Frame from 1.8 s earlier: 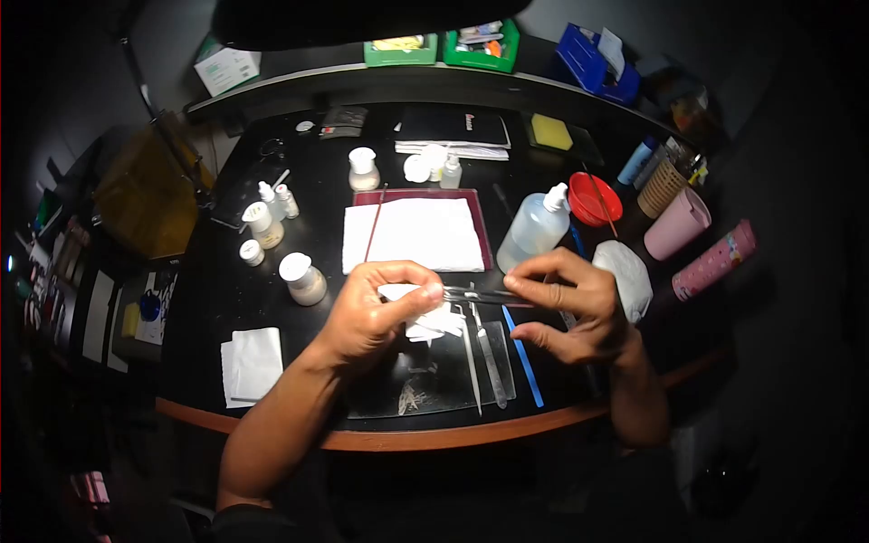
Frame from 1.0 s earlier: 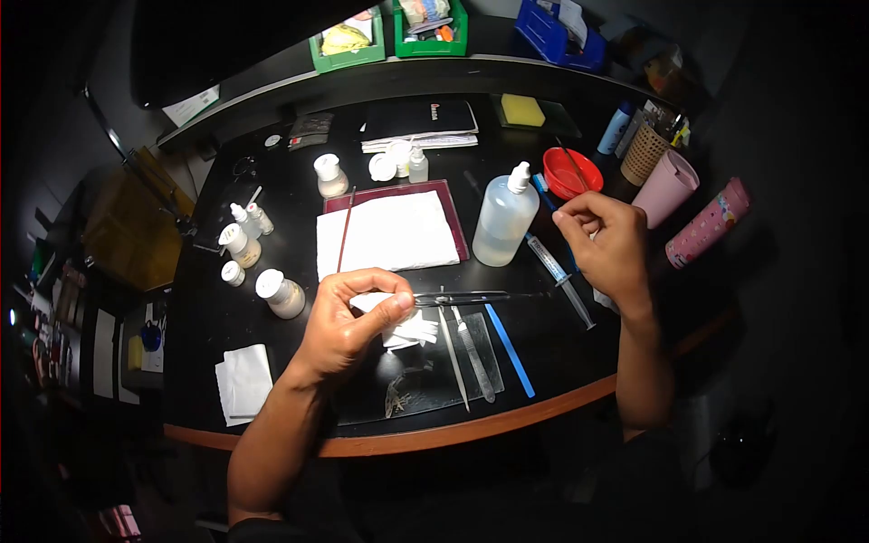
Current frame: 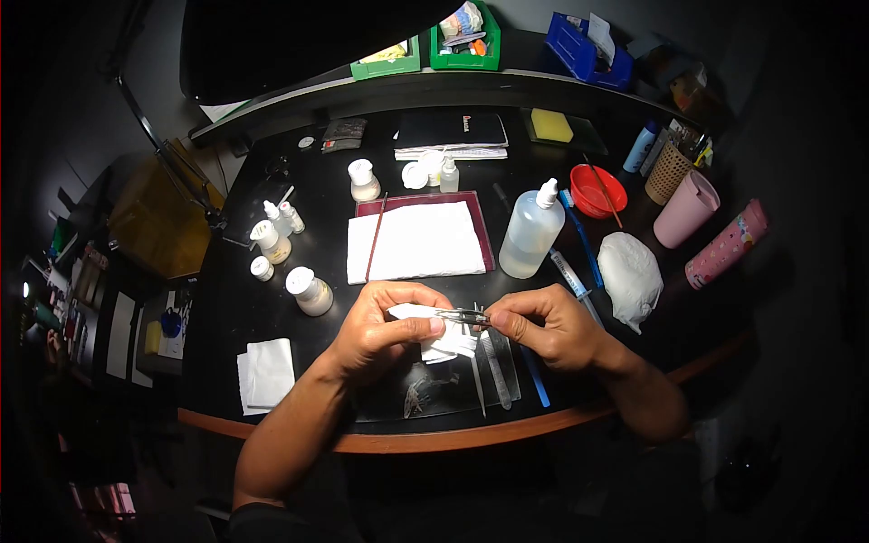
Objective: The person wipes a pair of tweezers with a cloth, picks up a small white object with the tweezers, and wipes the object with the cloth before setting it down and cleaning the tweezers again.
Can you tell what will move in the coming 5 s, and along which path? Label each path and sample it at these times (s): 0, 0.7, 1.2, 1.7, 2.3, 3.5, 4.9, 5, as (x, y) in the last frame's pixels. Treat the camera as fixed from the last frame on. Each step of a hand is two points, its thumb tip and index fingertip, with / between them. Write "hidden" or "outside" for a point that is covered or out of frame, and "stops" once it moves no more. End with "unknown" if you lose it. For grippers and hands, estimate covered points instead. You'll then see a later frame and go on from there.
metal tweezers: (475, 318) (470, 297) (470, 297) (462, 296) (469, 294) (468, 313) (461, 343) (460, 343)
crumpled white cloth: (443, 339) (413, 306) (430, 308) (431, 306) (432, 303) (427, 320) (450, 336) (450, 336)
left hand: (436, 327)/(447, 315) (437, 299)/(437, 281) (447, 305)/(447, 299) (441, 299)/(441, 297) (442, 301)/(441, 294) (459, 323)/(460, 314) (479, 343)/(456, 317) (479, 343)/(460, 316)
right hand: (493, 321)/(484, 329) (485, 312)/(473, 308) (486, 315)/(474, 306) (487, 320)/(474, 293) (500, 319)/(481, 286) (488, 333)/(481, 305) (495, 355)/(470, 329) (494, 355)/(468, 329)

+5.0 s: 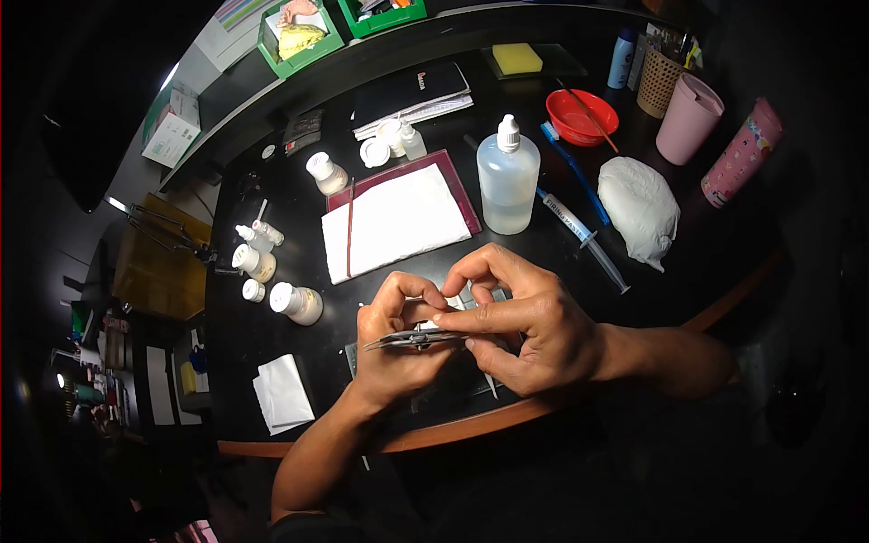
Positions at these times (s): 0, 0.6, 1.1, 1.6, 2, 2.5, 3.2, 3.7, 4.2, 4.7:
metal tweezers: (434, 337) (449, 309) (444, 326) (450, 290) (449, 287) (453, 277) (460, 277) (439, 294) (446, 302) (442, 315)
crumpled white cloth: (429, 326) (392, 323) (407, 337) (403, 309) (404, 301) (413, 303) (408, 303) (399, 307) (399, 308) (395, 325)
left hand: (466, 326)/(435, 302) (427, 315)/(398, 287) (452, 330)/(418, 285) (433, 304)/(403, 277) (430, 302)/(428, 287) (432, 307)/(433, 291) (429, 300)/(414, 290) (432, 306)/(418, 290) (432, 310)/(427, 290) (442, 324)/(403, 300)
right hand: (480, 341)/(437, 321) (485, 320)/(452, 300) (481, 331)/(444, 316) (484, 304)/(446, 289) (483, 294)/(444, 283) (486, 284)/(448, 264) (491, 265)/(448, 269) (469, 318)/(436, 283) (476, 320)/(440, 288) (478, 334)/(440, 305)

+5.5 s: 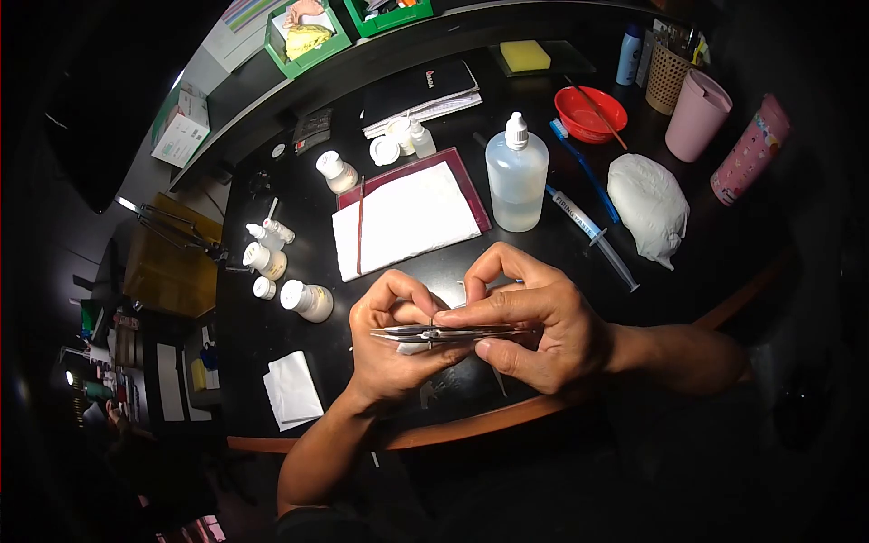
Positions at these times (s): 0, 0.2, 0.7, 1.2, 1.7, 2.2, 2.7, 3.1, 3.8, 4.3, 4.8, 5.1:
metal tweezers: (448, 333) (448, 331) (451, 345) (449, 350) (447, 346) (443, 328) (451, 311) (448, 306) (449, 310) (454, 287) stops
crumpled white cloth: (413, 348) (413, 346) (420, 359) (438, 365) (440, 361) (421, 344) (388, 327) (381, 323) (400, 325) (386, 302) (385, 302) (400, 307)
left hand: (473, 346)/(424, 308) (468, 344)/(422, 307) (476, 355)/(426, 312) (485, 354)/(435, 313) (488, 351)/(445, 303) (468, 338)/(425, 291) (441, 320)/(383, 279) (433, 316)/(379, 280) (452, 320)/(409, 279) (423, 297)/(392, 262) (423, 299)/(397, 259) (442, 303)/(422, 268)
right hand: (490, 348)/(445, 322) (491, 348)/(446, 322) (495, 354)/(446, 333) (492, 358)/(446, 339) (489, 356)/(444, 334) (484, 345)/(445, 318) (495, 333)/(458, 303) (494, 324)/(458, 296) (490, 327)/(455, 303) (496, 308)/(465, 282) (492, 298)/(464, 275) (489, 298)/(460, 276)

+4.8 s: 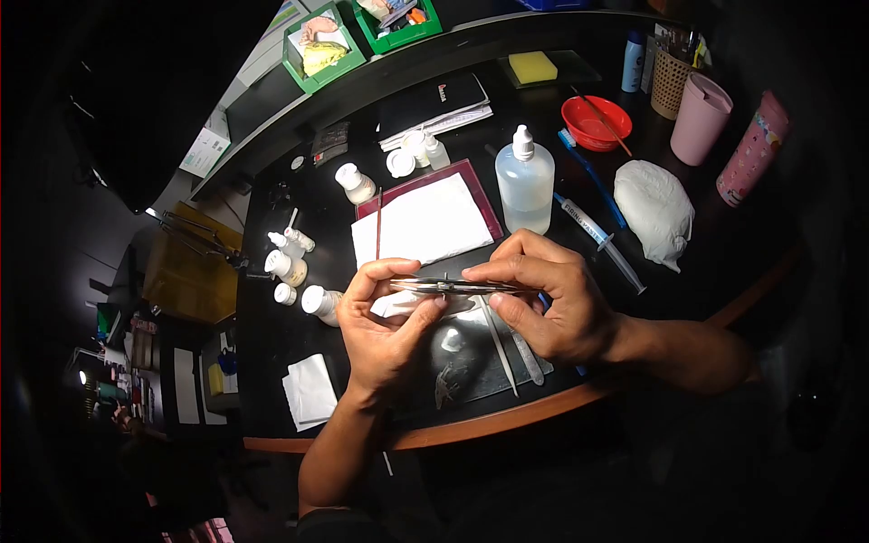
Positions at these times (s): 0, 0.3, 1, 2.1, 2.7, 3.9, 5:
crumpled white cloth: (402, 304) (417, 309) (425, 309) (430, 310) (413, 337) (417, 332) (418, 329)
left hand: (438, 302)/(413, 264) (456, 305)/(437, 272) (450, 297)/(441, 285) (459, 302)/(446, 268) (436, 294)/(446, 296) (459, 308)/(453, 292) (463, 312)/(451, 292)
right hand: (502, 300)/(476, 278) (500, 300)/(472, 279) (490, 306)/(469, 283) (483, 313)/(468, 292) (485, 315)/(473, 299) stops

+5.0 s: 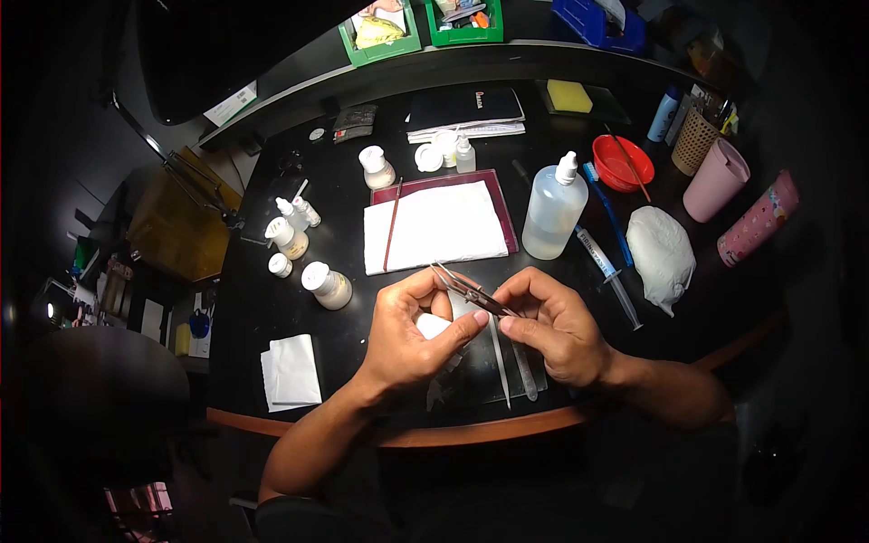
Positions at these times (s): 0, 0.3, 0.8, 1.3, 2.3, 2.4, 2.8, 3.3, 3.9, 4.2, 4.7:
metal tweezers: (485, 300) (484, 299) (484, 300) (494, 291) (467, 293) (465, 295) (480, 296) (487, 293) (489, 295) (487, 295) (483, 299)
crumpled white cloth: (434, 327) (434, 326) (428, 320) (444, 334) (493, 328) (493, 326) (507, 313) (497, 318) (508, 316) (504, 316) (491, 325)
small white dropper bottle: (291, 214) (291, 214) (291, 214) (291, 214) (291, 214) (291, 214) (291, 214) (291, 214) (295, 213) (266, 209) hidden
small white labelled vial: (307, 212) (307, 212) (307, 212) (307, 212) (307, 212) (307, 212) (307, 212) (307, 212) (307, 208) (276, 199) (177, 288)
left hand: (484, 317)/(474, 296) (483, 313)/(472, 297) (481, 310)/(463, 296) (430, 310)/(453, 284) (477, 315)/(488, 290) (476, 316)/(486, 290) (483, 323)/(493, 286) (292, 204)/(282, 177) (302, 213)/(304, 197) (276, 204)/(277, 193) (178, 291)/(179, 282)
right hand: (506, 323)/(495, 307) (505, 322)/(494, 307) (502, 324)/(493, 310) (511, 316)/(501, 300) (514, 327)/(504, 313) (517, 329)/(506, 311) (502, 328)/(507, 315) (514, 317)/(519, 304) (520, 319)/(524, 308) (516, 318)/(522, 309) (513, 320)/(514, 313)

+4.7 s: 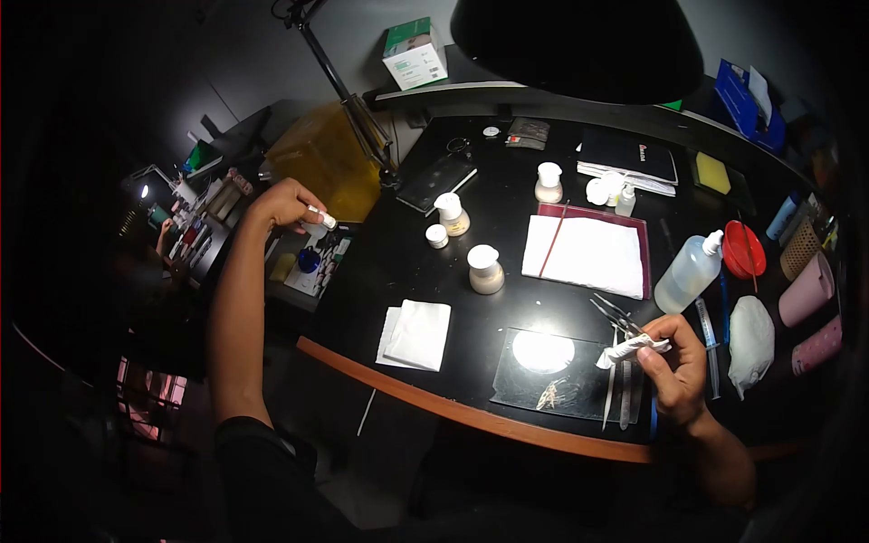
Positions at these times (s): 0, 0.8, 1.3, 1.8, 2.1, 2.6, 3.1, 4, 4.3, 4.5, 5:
metal tweezers: (630, 326) (648, 312) (658, 305) (654, 299) (659, 297) (579, 284) (606, 291) (582, 271) stops
crumpled white cloth: (629, 349) (625, 317) (646, 334) (645, 327) (652, 326) (580, 308) (616, 327) (764, 255) (758, 251) stops
small white labelled vial: (323, 217) (220, 266) (197, 294) hidden hidden hidden hidden hidden hidden hidden hidden
left hand: (322, 221)/(324, 213) (225, 264)/(223, 260) (199, 286)/(196, 283) (192, 299)/(188, 297) (188, 265)/(183, 262) (378, 281)/(383, 262) (610, 309)/(626, 297) (584, 277)/(598, 275) stops
right hand: (646, 350)/(649, 345) (635, 328)/(639, 290) (657, 338)/(662, 334) (660, 332)/(662, 332) (664, 330)/(667, 329) (590, 311)/(598, 307) (633, 321)/(632, 312) (760, 256)/(764, 246) stops

